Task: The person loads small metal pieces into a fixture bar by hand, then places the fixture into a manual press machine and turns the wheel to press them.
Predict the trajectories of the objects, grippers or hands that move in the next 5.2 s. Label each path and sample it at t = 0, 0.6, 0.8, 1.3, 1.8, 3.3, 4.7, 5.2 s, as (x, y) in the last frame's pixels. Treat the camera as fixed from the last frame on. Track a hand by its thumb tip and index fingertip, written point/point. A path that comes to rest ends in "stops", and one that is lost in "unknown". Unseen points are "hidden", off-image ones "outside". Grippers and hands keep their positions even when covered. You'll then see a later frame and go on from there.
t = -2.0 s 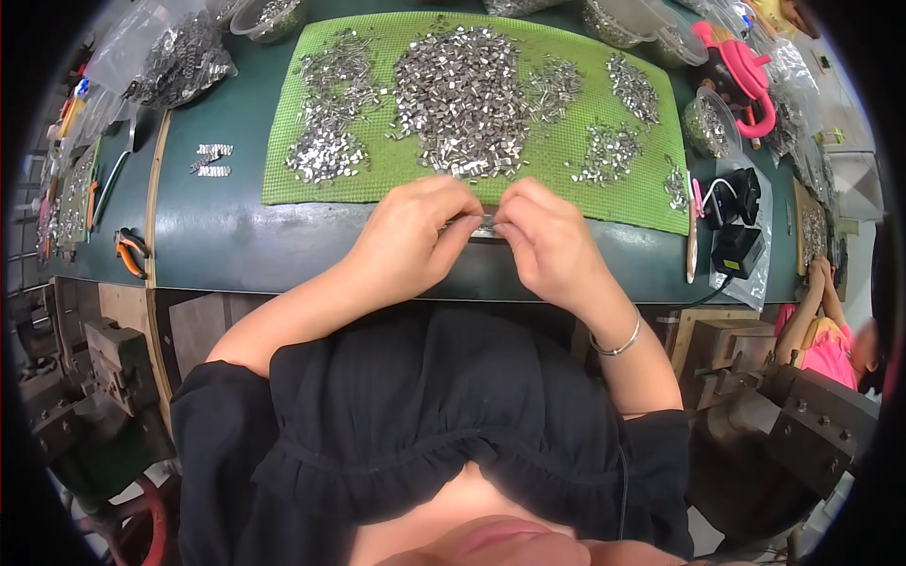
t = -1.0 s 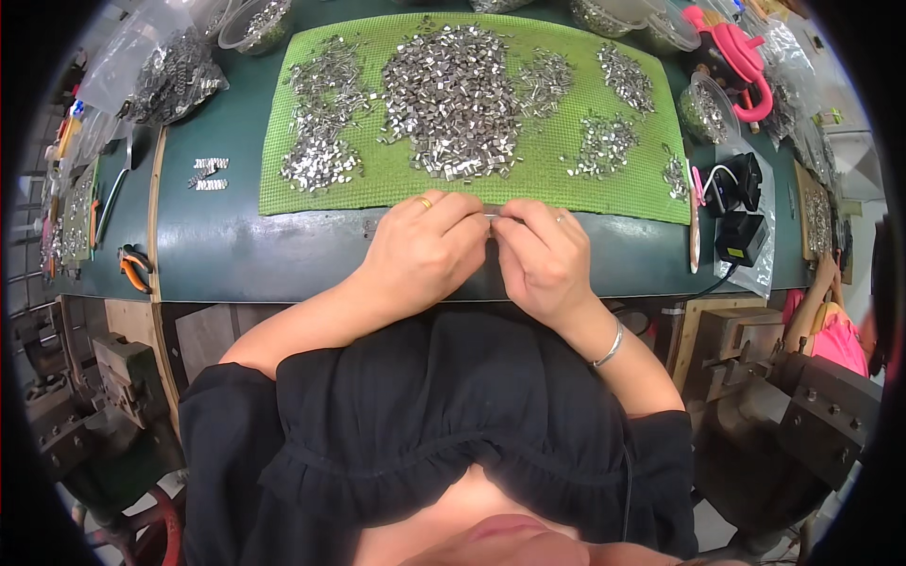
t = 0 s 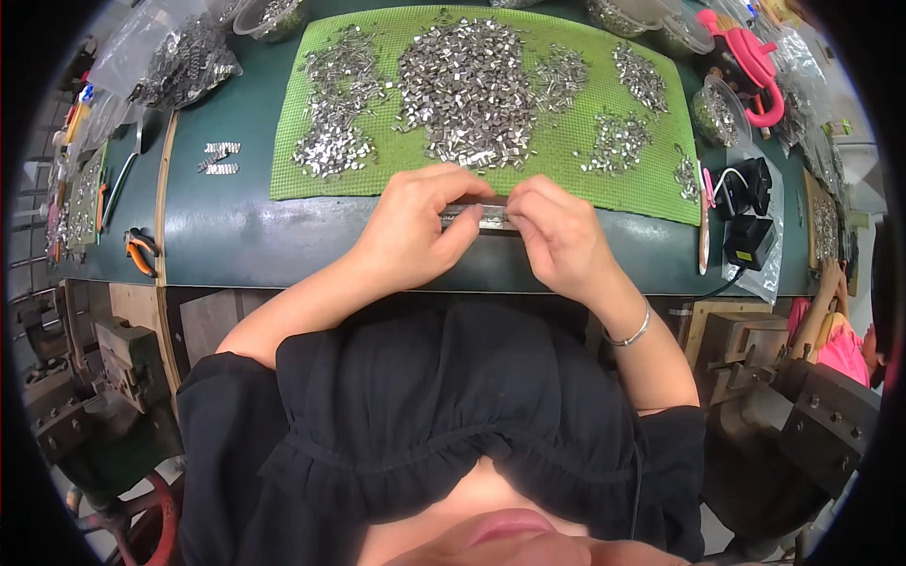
left hand: (475, 210)/(484, 196) (472, 209)/(481, 197) (472, 211)/(481, 199) (530, 125)/(522, 121) (519, 117)/(523, 107) (469, 231)/(481, 217) (364, 81)/(364, 73) (405, 170)/(422, 161)
right hand: (516, 217)/(515, 215) (514, 239)/(514, 229) (520, 248)/(508, 216) (528, 251)/(516, 216) (649, 119)/(652, 119) (516, 225)/(518, 224) (538, 233)/(536, 221) (535, 222)/(533, 211)

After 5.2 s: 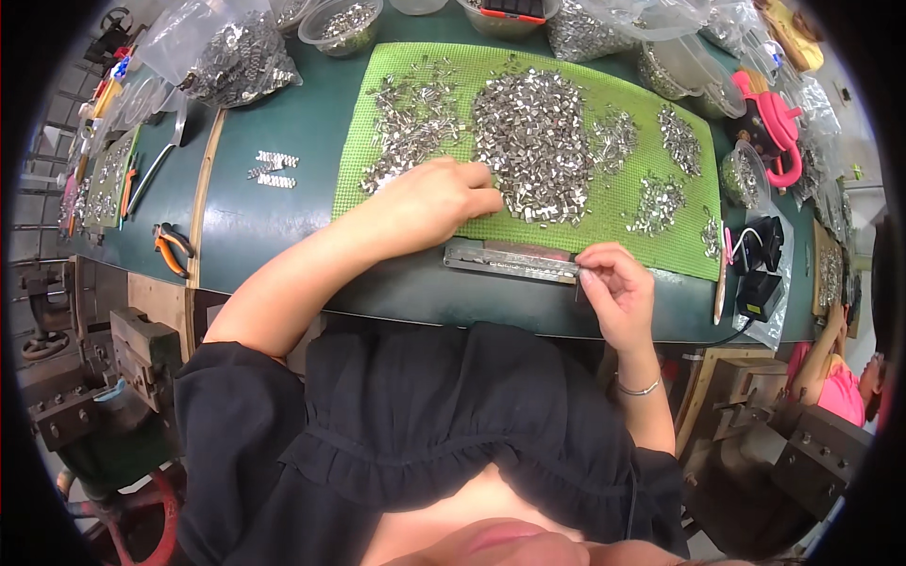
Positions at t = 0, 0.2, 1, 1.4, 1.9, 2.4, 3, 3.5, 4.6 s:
left hand: (468, 211)/(485, 205) (480, 209)/(488, 201) (439, 235)/(446, 229) (440, 228)/(448, 222) (492, 258)/(493, 253) (490, 269)/(502, 255) (435, 205)/(443, 196) (495, 262)/(498, 256) (446, 206)/(451, 193)
right hand: (582, 273)/(582, 263) (557, 239)/(557, 228) (501, 211)/(506, 214) (508, 229)/(514, 235) (548, 248)/(547, 251) (545, 267)/(547, 267) (508, 234)/(515, 225) (508, 219)/(516, 226) (535, 279)/(540, 278)

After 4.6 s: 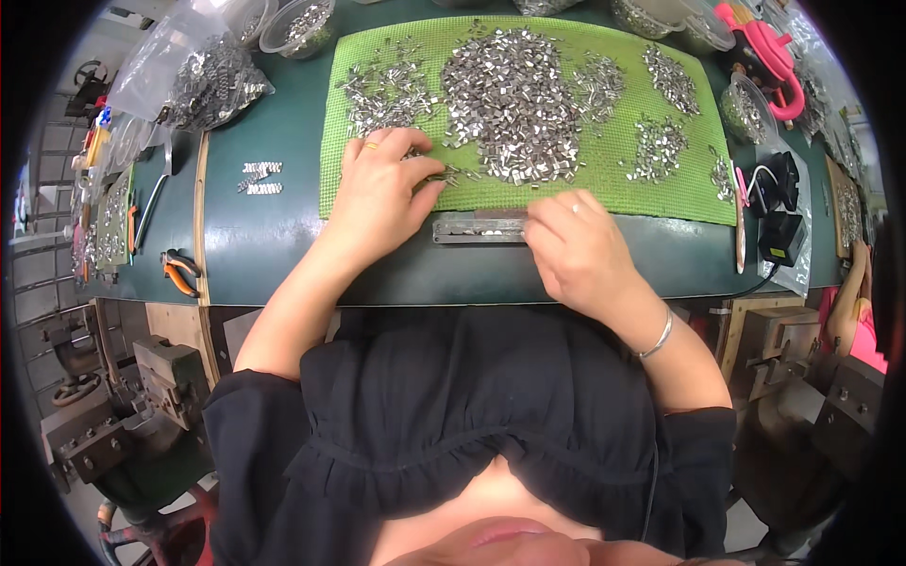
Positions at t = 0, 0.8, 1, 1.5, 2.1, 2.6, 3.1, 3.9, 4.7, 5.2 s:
long metal fixture bar: (498, 229) (498, 229) (498, 229) (498, 229) (498, 229) (498, 229) (498, 229) (498, 229) (498, 229) (517, 229)
left hand: (431, 182)/(434, 168) (437, 184)/(439, 179) (432, 188)/(433, 182) (432, 201)/(435, 190) (477, 205)/(480, 200) (495, 239)/(506, 230) (495, 240)/(504, 227) (485, 203)/(486, 192) (502, 231)/(508, 222) (481, 254)/(495, 207)
right hand: (534, 244)/(539, 242) (491, 186)/(492, 192) (503, 198)/(508, 202) (524, 204)/(529, 209) (528, 261)/(528, 233) (521, 268)/(523, 227) unknown

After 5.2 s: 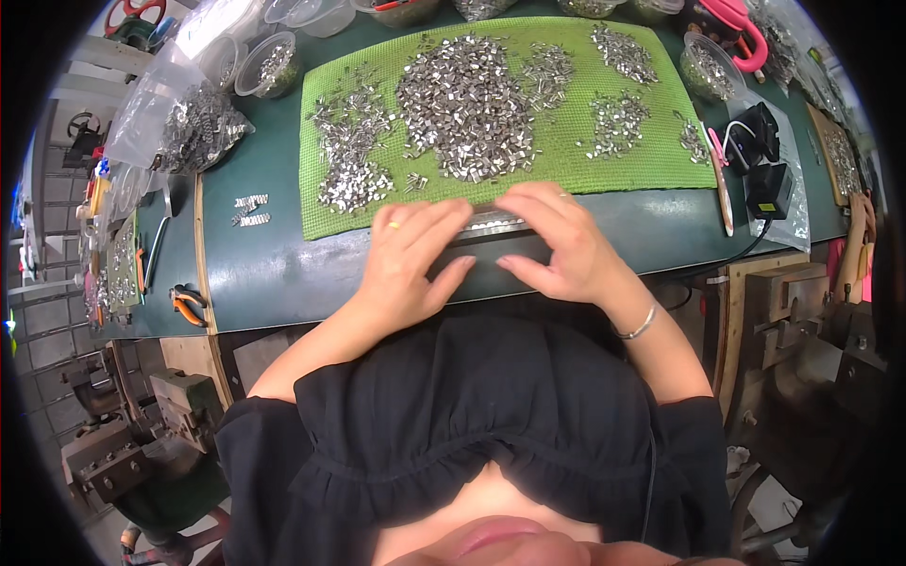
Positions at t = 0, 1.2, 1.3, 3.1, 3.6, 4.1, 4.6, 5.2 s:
long metal fixture bar: (486, 226) (779, 309) (776, 295) (772, 276) (779, 286) (797, 291) (650, 138) (528, 207)
left hand: (456, 255)/(459, 208) (764, 352)/(791, 285) (750, 370)/(783, 276) (773, 317)/(793, 267) (767, 324)/(794, 276) (780, 312)/(779, 292) (599, 254)/(637, 208) (498, 228)/(496, 196)
right hand: (510, 259)/(509, 204) (752, 363)/(778, 371) (761, 406)/(808, 414) unknown

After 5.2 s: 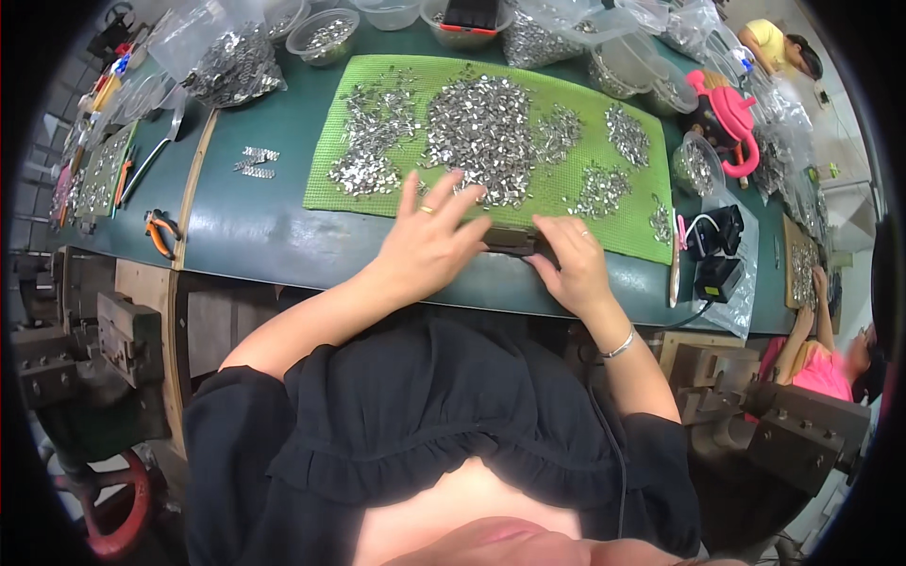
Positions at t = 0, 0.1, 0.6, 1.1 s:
long metal fixture bar: (503, 239) (506, 238) (463, 235) (473, 240)
left hand: (475, 249)/(483, 221) (491, 249)/(500, 219) (302, 228)/(276, 194) (454, 236)/(444, 230)

